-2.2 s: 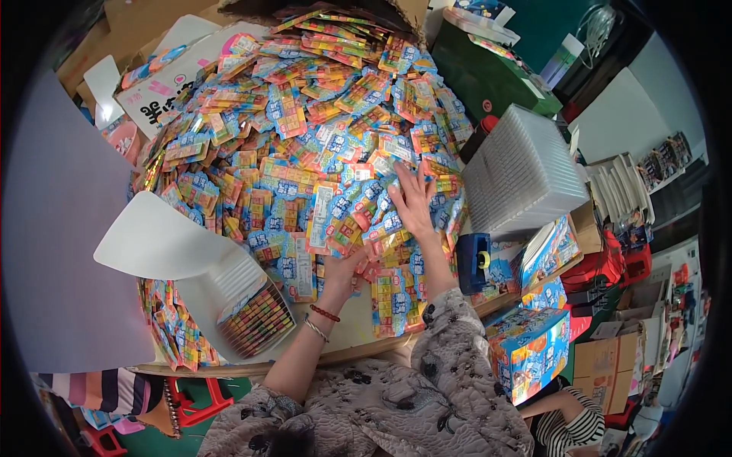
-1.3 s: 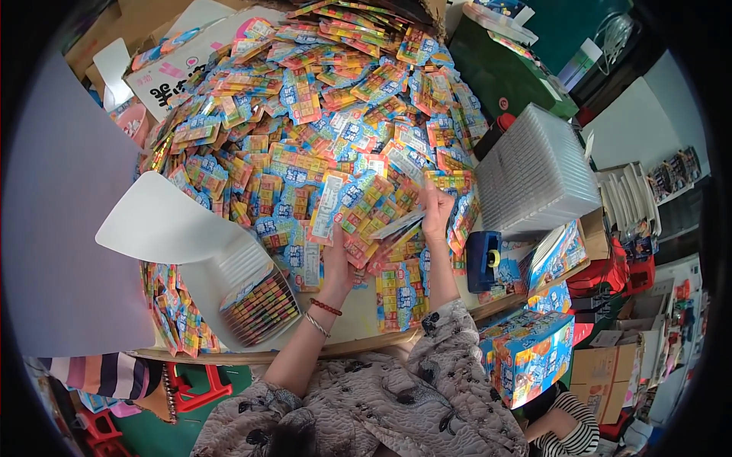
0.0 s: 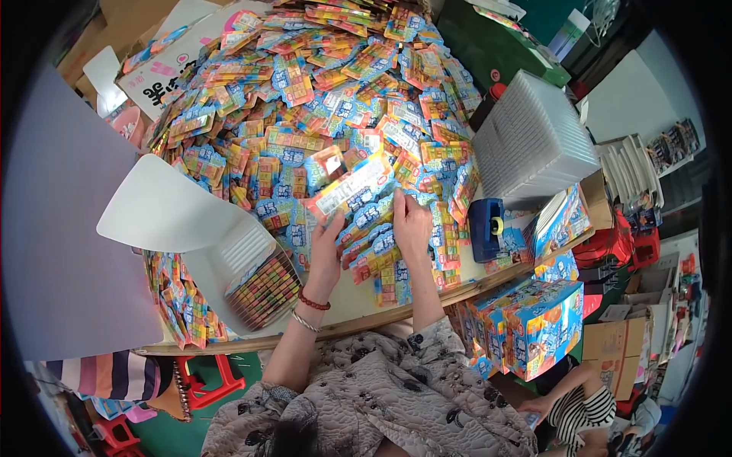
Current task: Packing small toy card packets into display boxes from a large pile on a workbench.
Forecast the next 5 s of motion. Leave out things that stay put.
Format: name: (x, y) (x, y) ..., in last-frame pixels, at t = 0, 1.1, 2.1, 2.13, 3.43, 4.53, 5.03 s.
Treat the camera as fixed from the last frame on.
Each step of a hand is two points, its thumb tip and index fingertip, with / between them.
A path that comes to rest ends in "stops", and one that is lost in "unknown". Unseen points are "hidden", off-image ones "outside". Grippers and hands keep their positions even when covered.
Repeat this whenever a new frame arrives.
bunch of colorful card packets: (360, 211) (363, 249) (378, 269) (378, 269) (375, 277) (377, 275) (366, 286)
left hand: (340, 216)/(341, 210) (364, 281)/(344, 256) (366, 286)/(348, 256) (366, 285)/(347, 254) (363, 310)/(348, 256) (368, 297)/(326, 239) (358, 310)/(338, 265)
right hand: (396, 193)/(398, 208) (411, 260)/(411, 235) (430, 284)/(428, 282) (428, 292)/(425, 290) (377, 234)/(373, 222) (441, 267)/(408, 254) (411, 268)/(399, 259)

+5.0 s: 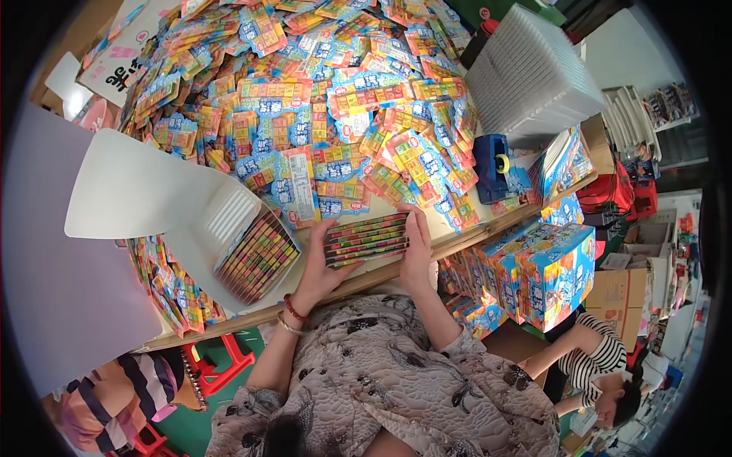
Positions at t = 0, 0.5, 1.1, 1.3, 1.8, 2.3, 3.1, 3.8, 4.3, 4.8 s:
single colorful card packet: (417, 167) (417, 167) (417, 167) (417, 167) (417, 167) (417, 167) (392, 190) hidden hidden hidden
single colorful card packet: hidden hidden hidden hidden hidden hidden (453, 129) (460, 134) (465, 138) (362, 209)
left hand: (360, 267)/(332, 220) (356, 271)/(317, 219) (356, 271)/(310, 216) (358, 273)/(314, 216) (360, 273)/(314, 217) (360, 273)/(318, 221) (364, 273)/(343, 233) (360, 269)/(342, 223) (365, 268)/(346, 224) (369, 266)/(324, 204)
right hand: (413, 215)/(398, 207) (419, 220)/(396, 205) (404, 230)/(394, 208) (402, 229)/(393, 211) (398, 227)/(391, 213) (403, 229)/(393, 221) (415, 214)/(425, 191) (457, 145)/(457, 129) (472, 117)/(468, 112) (380, 211)/(369, 196)

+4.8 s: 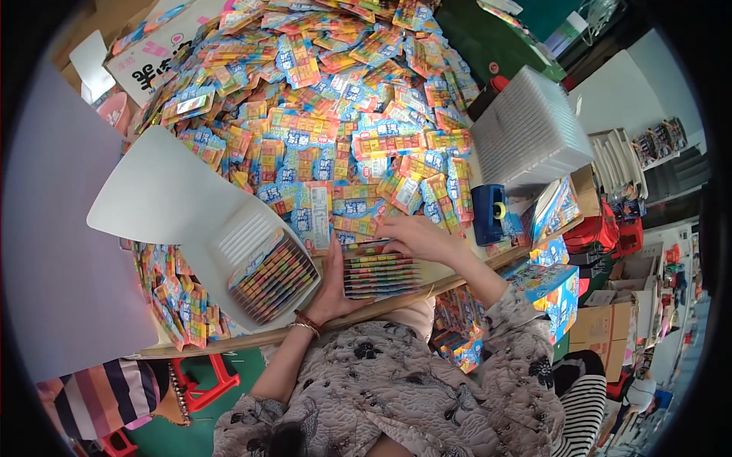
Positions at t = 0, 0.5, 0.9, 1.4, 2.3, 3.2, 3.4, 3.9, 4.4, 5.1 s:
blue display box with white-lined lid: (257, 266) (257, 266) (257, 266) (257, 266) (257, 266) (257, 266) (257, 266) (256, 262) (274, 265) (315, 247)
bunch of colorful card packets: (380, 274) (383, 274) (383, 271) (393, 284) (242, 241) (243, 246) (248, 243) (243, 241) (263, 237) (318, 221)
left hand: (373, 298)/(337, 238) (372, 300)/(339, 240) (370, 299)/(345, 242) (374, 319)/(362, 271) (241, 278)/(204, 239) (235, 281)/(208, 223) (239, 281)/(211, 226) (244, 268)/(214, 235) (232, 289)/(229, 274) (269, 282)/(257, 251)
right hand: (387, 248)/(378, 234) (432, 246)/(397, 241) (433, 254)/(407, 230) (450, 242)/(421, 228) (270, 265)/(254, 251) (261, 245)/(244, 228) (254, 212)/(245, 204) (250, 217)/(236, 195) (314, 223)/(312, 193) (298, 188)/(289, 182)

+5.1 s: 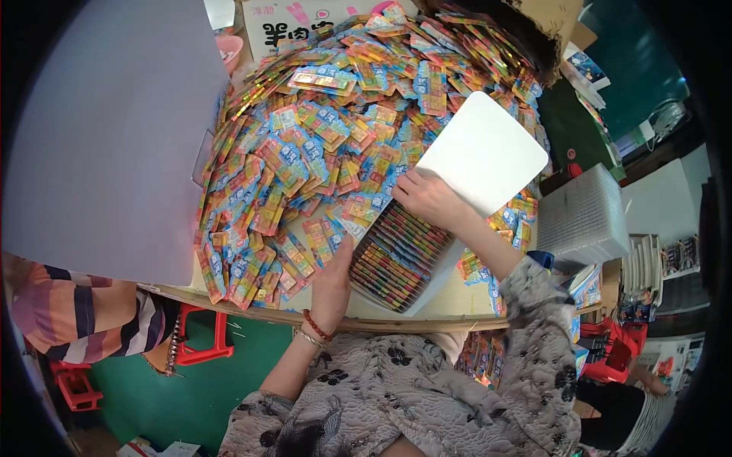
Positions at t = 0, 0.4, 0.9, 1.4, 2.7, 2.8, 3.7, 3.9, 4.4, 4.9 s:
blue display box with white-lined lid: (400, 254) (405, 255) (405, 252) (403, 251) (400, 252) (402, 252) (413, 255) (400, 250) (397, 234) (394, 243)
bunch of colorful card packets: (413, 232) (416, 236) (418, 231) (414, 229) (409, 229) (411, 230) (415, 230) (402, 223) (403, 210) (391, 212)
left hand: (342, 269)/(346, 237) (364, 283)/(367, 251) (361, 283)/(362, 253) (360, 282)/(363, 252) (402, 307)/(413, 282) (403, 302)/(417, 281) (386, 300)/(393, 274) (384, 298)/(391, 273) (401, 285)/(404, 258) (365, 159)/(367, 148)
right hand: (405, 197)/(399, 189) (412, 207)/(411, 203) (395, 208)/(396, 196) (431, 219)/(433, 214) (433, 255)/(438, 250) (431, 256)/(437, 252) (412, 263)/(458, 249) (419, 246)/(442, 234) (411, 247)/(437, 229) (423, 213)/(443, 193)

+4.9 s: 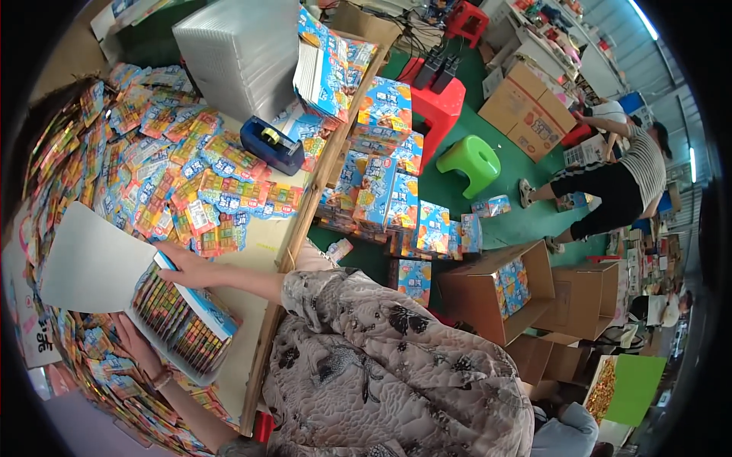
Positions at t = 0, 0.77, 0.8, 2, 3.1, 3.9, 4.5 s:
blue display box with white-lined lid: (183, 320) (192, 329) (194, 322) (191, 316) (192, 309) (191, 299) (187, 298)
left hand: (117, 319)/(113, 305) (151, 340)/(140, 321) (154, 341)/(143, 319) (235, 365)/(214, 364) (241, 346)/(237, 335) (240, 333)/(236, 323) (241, 329)/(233, 317)
right hand: (163, 277)/(153, 242) (170, 275)/(162, 281) (176, 271)/(165, 277) (258, 313)/(232, 314) (256, 239)/(251, 224) (315, 151)/(313, 160) (248, 283)/(249, 289)

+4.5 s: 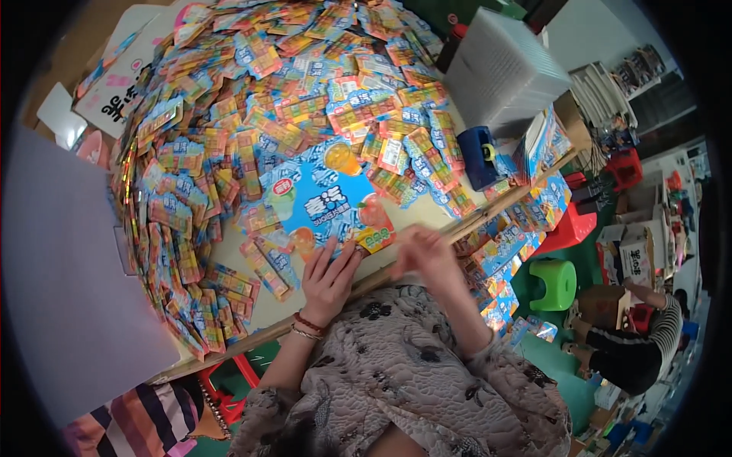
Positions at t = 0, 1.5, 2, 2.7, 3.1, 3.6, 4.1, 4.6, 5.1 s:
blue display box with white-lined lid: (327, 202) (320, 206) (314, 204) (484, 259) (576, 291) (548, 266) (515, 249) stops
left hand: (348, 266)/(356, 252) (342, 261)/(346, 248) (330, 267)/(329, 241) (440, 323)/(435, 257) (464, 343)/(491, 316) (403, 313)/(407, 285) (418, 305)/(422, 279) (384, 290)/(387, 270) (355, 280)/(356, 263)
right hand: (403, 240)/(399, 244) (361, 272)/(352, 271) (381, 178)/(368, 182) (490, 305)/(485, 268) (510, 336)/(513, 324) (512, 299)/(511, 295) (527, 306)/(528, 306) (558, 144)/(562, 135) (550, 83)/(550, 80)

